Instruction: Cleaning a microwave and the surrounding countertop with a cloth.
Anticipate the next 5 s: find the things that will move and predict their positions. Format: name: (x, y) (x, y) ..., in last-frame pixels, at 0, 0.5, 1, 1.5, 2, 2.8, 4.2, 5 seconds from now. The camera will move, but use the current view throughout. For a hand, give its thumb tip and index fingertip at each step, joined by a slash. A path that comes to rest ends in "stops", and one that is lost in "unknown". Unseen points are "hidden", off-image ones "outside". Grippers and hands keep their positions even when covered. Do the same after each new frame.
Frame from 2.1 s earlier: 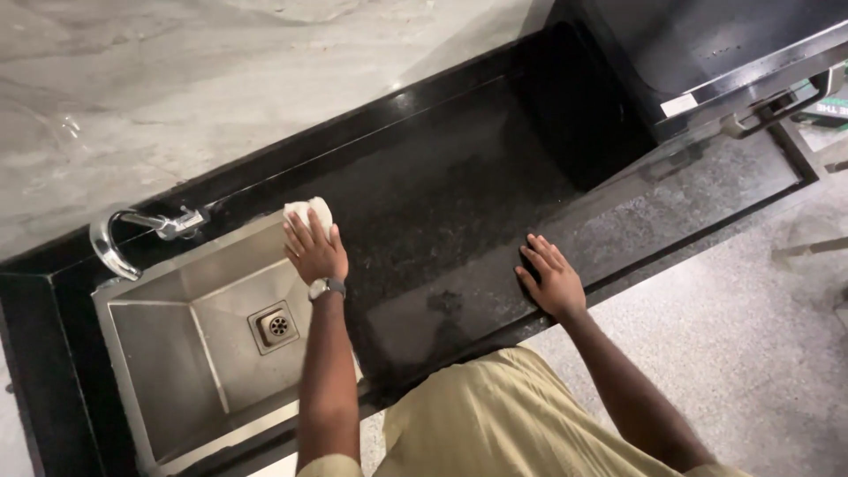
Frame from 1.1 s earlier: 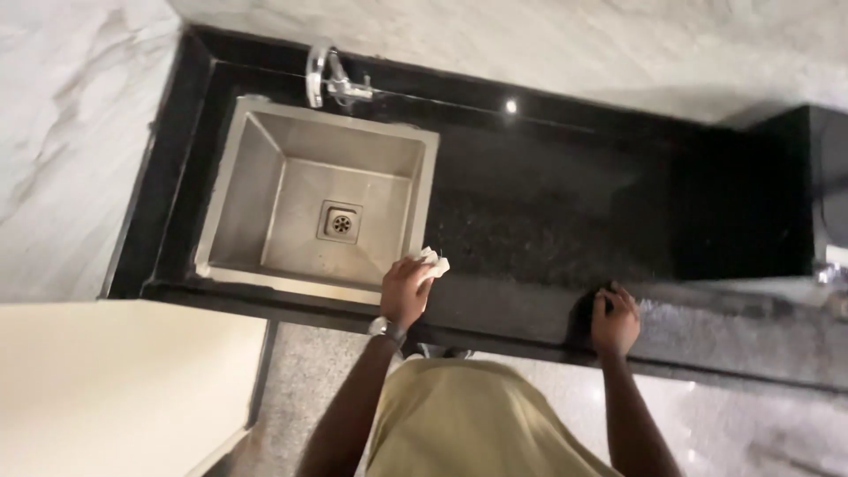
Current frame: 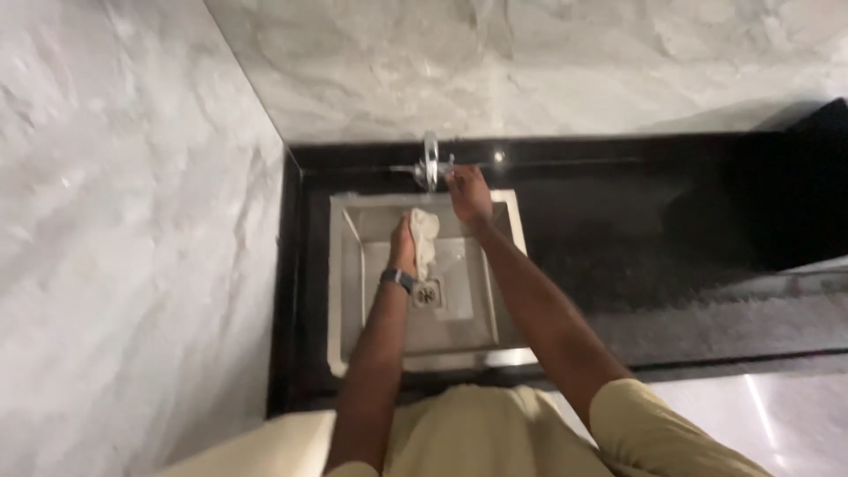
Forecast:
white cleaning cloth: (424, 238) (429, 217) (431, 214) (421, 196) (429, 198) (426, 213) hidden (451, 244)
left hand: (405, 213)/(424, 214) (416, 200)/(426, 196) (421, 196)/(423, 192) (417, 191)/(420, 193) (413, 202)/(432, 202) (414, 203)/(430, 208) (451, 242)/(447, 238) (439, 241)/(437, 242)
right hand: (447, 175)/(451, 169) (447, 176)/(452, 151) (445, 177)/(450, 154) (429, 194)/(420, 198) (441, 176)/(431, 180) (461, 199)/(448, 161) (437, 223)/(443, 222) (451, 248)/(462, 247)

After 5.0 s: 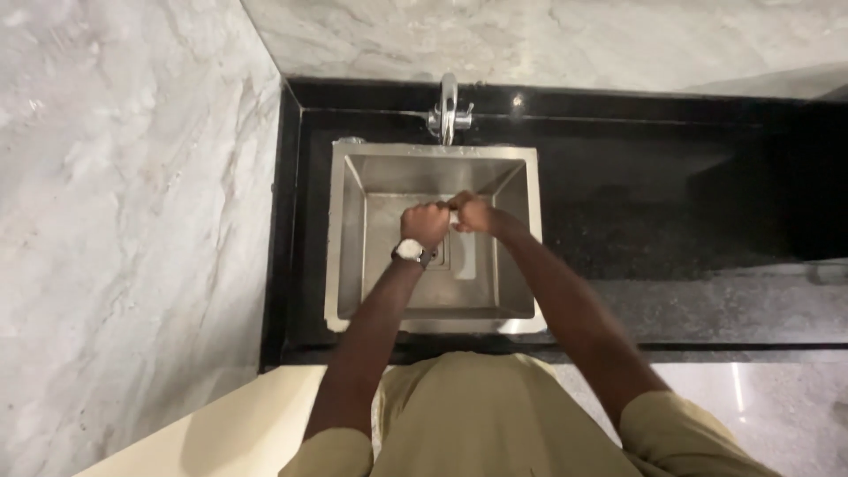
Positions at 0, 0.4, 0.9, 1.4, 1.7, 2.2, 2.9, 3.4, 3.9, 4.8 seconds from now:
white cleaning cloth: (453, 217) (447, 197) (454, 208) (462, 223) (464, 231) (460, 211) (466, 224) (440, 227) (448, 217) (439, 106)
left hand: (440, 214)/(438, 215) (452, 214)/(433, 198) (441, 200)/(452, 215) (454, 212)/(459, 237) (462, 218)/(459, 242) (445, 215)/(451, 207) (458, 226)/(458, 218) (427, 209)/(428, 206) (432, 207)/(434, 203) (446, 110)/(407, 83)
right hand: (452, 221)/(464, 221) (474, 198)/(464, 179) (462, 220)/(447, 201) (455, 212)/(461, 215) (455, 224)/(464, 228) (489, 206)/(475, 203) (477, 217)/(476, 192) (455, 232)/(453, 219) (463, 224)/(460, 200) (454, 110)/(472, 89)

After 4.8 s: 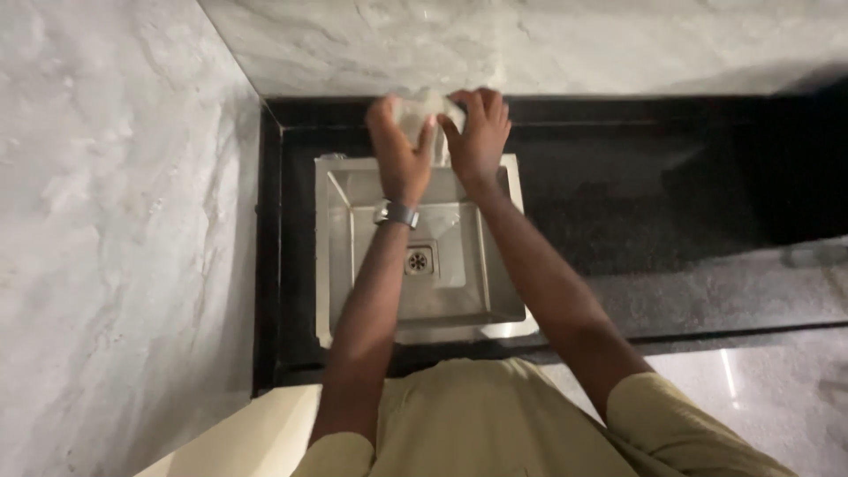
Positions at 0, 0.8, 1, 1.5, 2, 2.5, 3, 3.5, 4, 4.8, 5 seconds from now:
white cleaning cloth: (427, 114) (420, 103) (422, 101) (418, 116) (421, 124) (425, 130) (427, 140) (426, 151) (437, 185) (456, 193) (460, 194)
left hand: (434, 117)/(393, 94) (423, 103)/(418, 98) (431, 104)/(420, 105) (430, 126)/(421, 108) (427, 145)/(413, 128) (431, 154)/(418, 136) (430, 164)/(420, 147) (426, 169)/(422, 160) (439, 193)/(433, 182) (407, 141)/(411, 132) (406, 144)/(409, 151)
right hand: (441, 117)/(458, 96) (411, 88)/(432, 104) (410, 86)/(435, 98) (408, 110)/(434, 118) (406, 129)/(431, 130) (409, 137)/(435, 137) (413, 149)/(438, 149) (415, 162)/(436, 161) (432, 183)/(449, 188) (411, 153)/(422, 139) (419, 147)/(424, 143)

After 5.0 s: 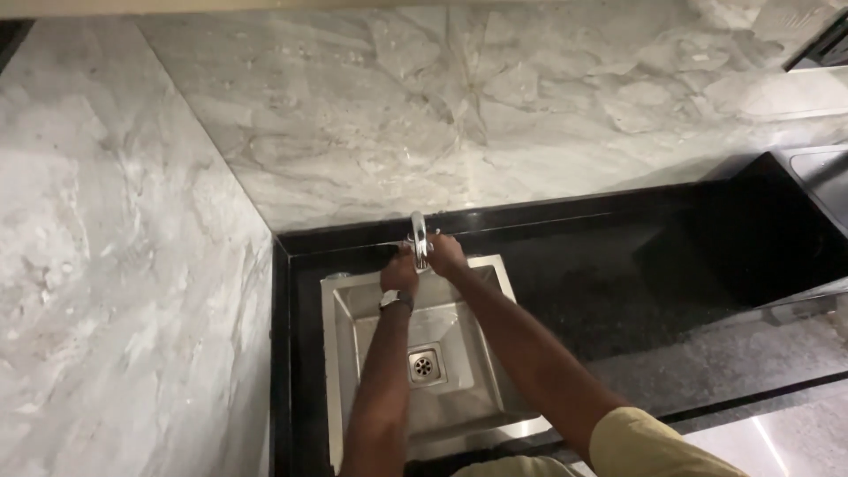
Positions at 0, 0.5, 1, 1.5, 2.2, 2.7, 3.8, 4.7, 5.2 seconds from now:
white cleaning cloth: (461, 289) (470, 292) (514, 254) (447, 245) (536, 380) (568, 378) (592, 367) (647, 352) (681, 341)
left hand: (409, 249)/(412, 256) (449, 302)/(441, 303) (503, 383)/(501, 381) (490, 403)/(483, 395) (511, 392)/(490, 399) (539, 367)/(537, 364) (618, 403)/(584, 354) (676, 394)/(627, 343) (604, 367)/(580, 332)
right hand: (421, 251)/(425, 247) (485, 292)/(480, 281) (509, 265)/(524, 246) (459, 259)/(452, 239) (543, 386)/(549, 377) (592, 375)/(581, 368) (585, 402)/(587, 363) (650, 386)/(644, 347) (660, 354)/(648, 326)

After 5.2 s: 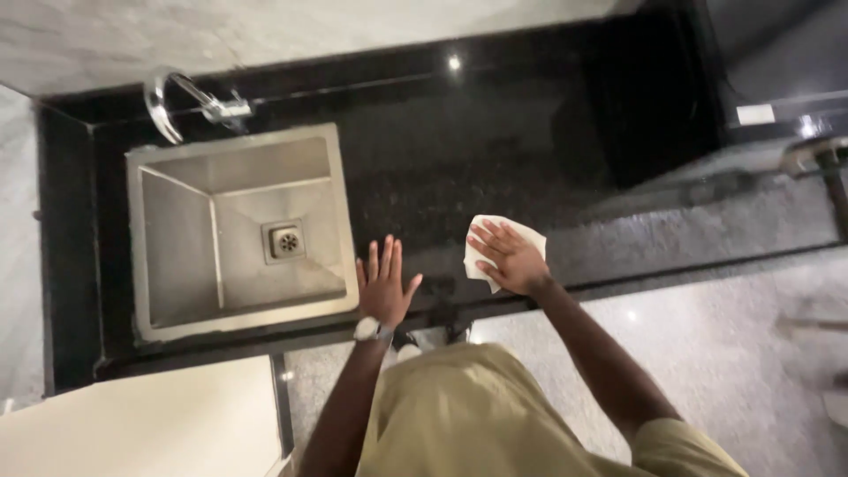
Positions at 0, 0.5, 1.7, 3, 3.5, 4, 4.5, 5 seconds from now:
white cleaning cloth: (504, 249) (455, 193) (417, 260) (502, 256) (399, 260) (431, 206) (543, 143) (426, 233)
left hand: (425, 277)/(400, 241) (414, 282)/(385, 250) (408, 275)/(392, 245) (515, 261)/(490, 222) (400, 257)/(366, 232) (431, 297)/(398, 250) (430, 306)/(399, 250) (445, 248)/(430, 215)
right hand: (479, 263)/(471, 233) (482, 185)/(460, 165) (399, 284)/(390, 251) (547, 266)/(548, 255) (438, 268)/(441, 235) (420, 222)/(420, 190) (516, 146)/(544, 123) (421, 271)/(411, 235)

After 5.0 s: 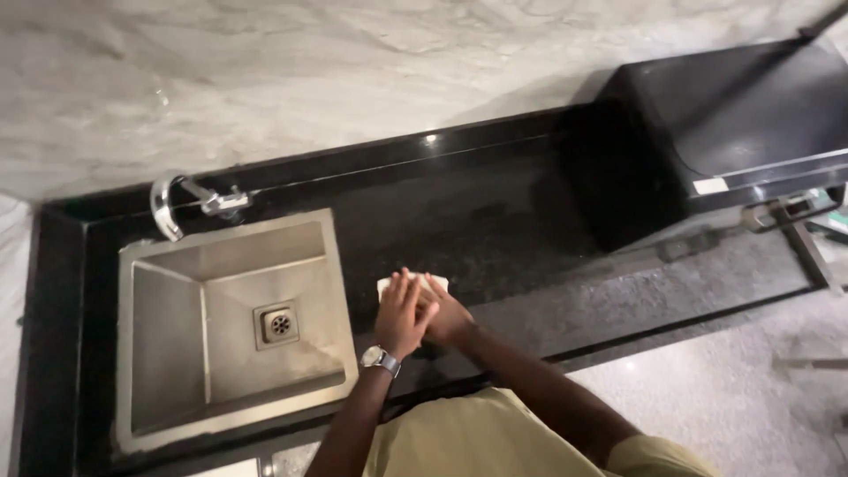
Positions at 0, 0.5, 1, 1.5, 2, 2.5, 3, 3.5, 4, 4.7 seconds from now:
white cleaning cloth: (413, 289) (433, 267) (397, 233) (510, 296) (500, 284) (504, 283) (498, 263) (536, 231) (480, 194) (391, 218)
left hand: (434, 302)/(416, 271) (443, 272)/(424, 235) (417, 236)/(385, 209) (511, 293)/(493, 260) (480, 266)/(474, 259) (486, 312)/(484, 302) (478, 265)/(460, 247) (444, 300)/(411, 277) (462, 306)/(425, 273) (411, 225)/(368, 204)
right hand: (413, 328)/(399, 292) (529, 331)/(525, 316) (528, 328)/(526, 314) (534, 306)/(538, 293) (524, 268)/(526, 260) (542, 300)/(533, 288) (525, 262)/(522, 240) (511, 250)/(517, 218) (455, 208)/(466, 175) (543, 312)/(547, 280)

